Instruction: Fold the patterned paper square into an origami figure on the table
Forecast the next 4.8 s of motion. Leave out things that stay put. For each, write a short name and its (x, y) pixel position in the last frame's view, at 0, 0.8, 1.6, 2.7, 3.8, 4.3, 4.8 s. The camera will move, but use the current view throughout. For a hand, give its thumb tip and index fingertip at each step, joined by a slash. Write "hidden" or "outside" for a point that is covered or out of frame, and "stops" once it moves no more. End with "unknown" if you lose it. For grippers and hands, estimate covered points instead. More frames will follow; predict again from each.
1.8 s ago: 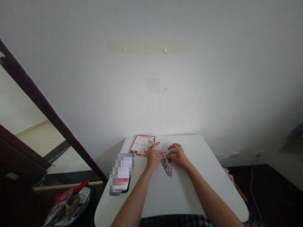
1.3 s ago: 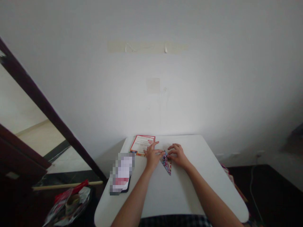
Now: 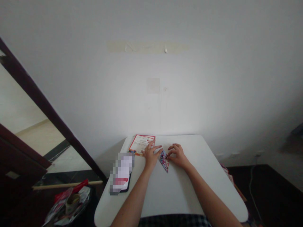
left hand: (161, 150)/(161, 147) (162, 155)/(162, 155) (165, 153)/(164, 154) (164, 156)/(164, 154) unknown
right hand: (167, 158)/(168, 157) (171, 153)/(170, 154) (167, 152)/(169, 152) (171, 153)/(168, 152) (170, 159)/(168, 153) stops

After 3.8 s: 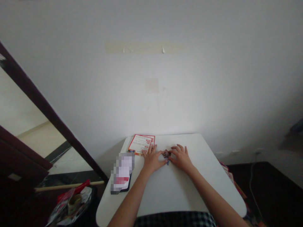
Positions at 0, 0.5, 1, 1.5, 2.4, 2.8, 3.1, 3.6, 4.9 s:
right hand: (170, 158)/(169, 152) (170, 159)/(169, 152) (168, 160)/(168, 152) (169, 165)/(169, 152) (172, 158)/(169, 154) (172, 157)/(170, 155) (173, 156)/(171, 155) (172, 153)/(172, 153) (172, 153)/(172, 151)

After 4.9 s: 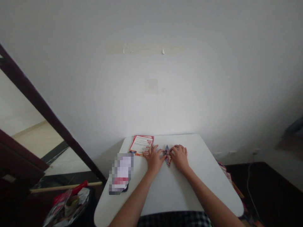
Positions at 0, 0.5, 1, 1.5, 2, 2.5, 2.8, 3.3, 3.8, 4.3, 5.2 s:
right hand: (171, 153)/(170, 151) (171, 154)/(170, 153) (171, 156)/(168, 156) (172, 158)/(168, 154) (172, 158)/(168, 155) stops

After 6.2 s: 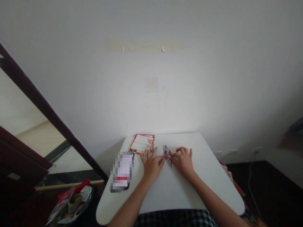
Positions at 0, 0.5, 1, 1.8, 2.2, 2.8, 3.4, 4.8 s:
patterned origami paper: (167, 155) (167, 155) (168, 156) (168, 156) (167, 156) (168, 156) (168, 157) (176, 149)
right hand: (171, 158)/(171, 155) (171, 158)/(171, 155) (172, 157)/(172, 157) (172, 158)/(169, 156) (172, 158)/(171, 156) (173, 157)/(172, 156) (173, 158)/(171, 154) (181, 150)/(180, 147)

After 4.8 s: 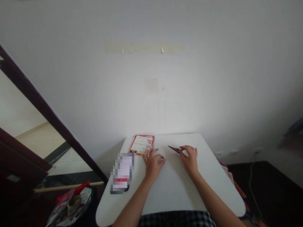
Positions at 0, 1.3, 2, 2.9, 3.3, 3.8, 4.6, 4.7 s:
patterned origami paper: (176, 150) (169, 155) stops
left hand: (164, 160)/(163, 159) (169, 163)/(170, 155) (167, 160)/(168, 153) stops
right hand: (181, 151)/(180, 148) (178, 157)/(170, 152) (174, 159)/(170, 153) (172, 160)/(169, 155) (172, 158)/(169, 153) (174, 156)/(171, 152) (173, 154)/(172, 149) (174, 153)/(172, 148)

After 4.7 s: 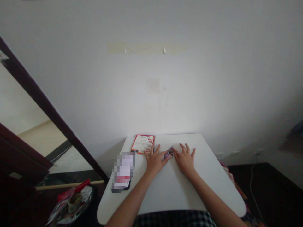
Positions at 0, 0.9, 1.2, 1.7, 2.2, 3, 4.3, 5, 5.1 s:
right hand: (174, 153)/(173, 148) (174, 153)/(173, 147) (175, 150)/(174, 145) (178, 149)/(177, 146) (171, 157)/(170, 153) (171, 157)/(169, 151) (173, 154)/(173, 153) (174, 159)/(169, 157) (174, 159)/(169, 157)

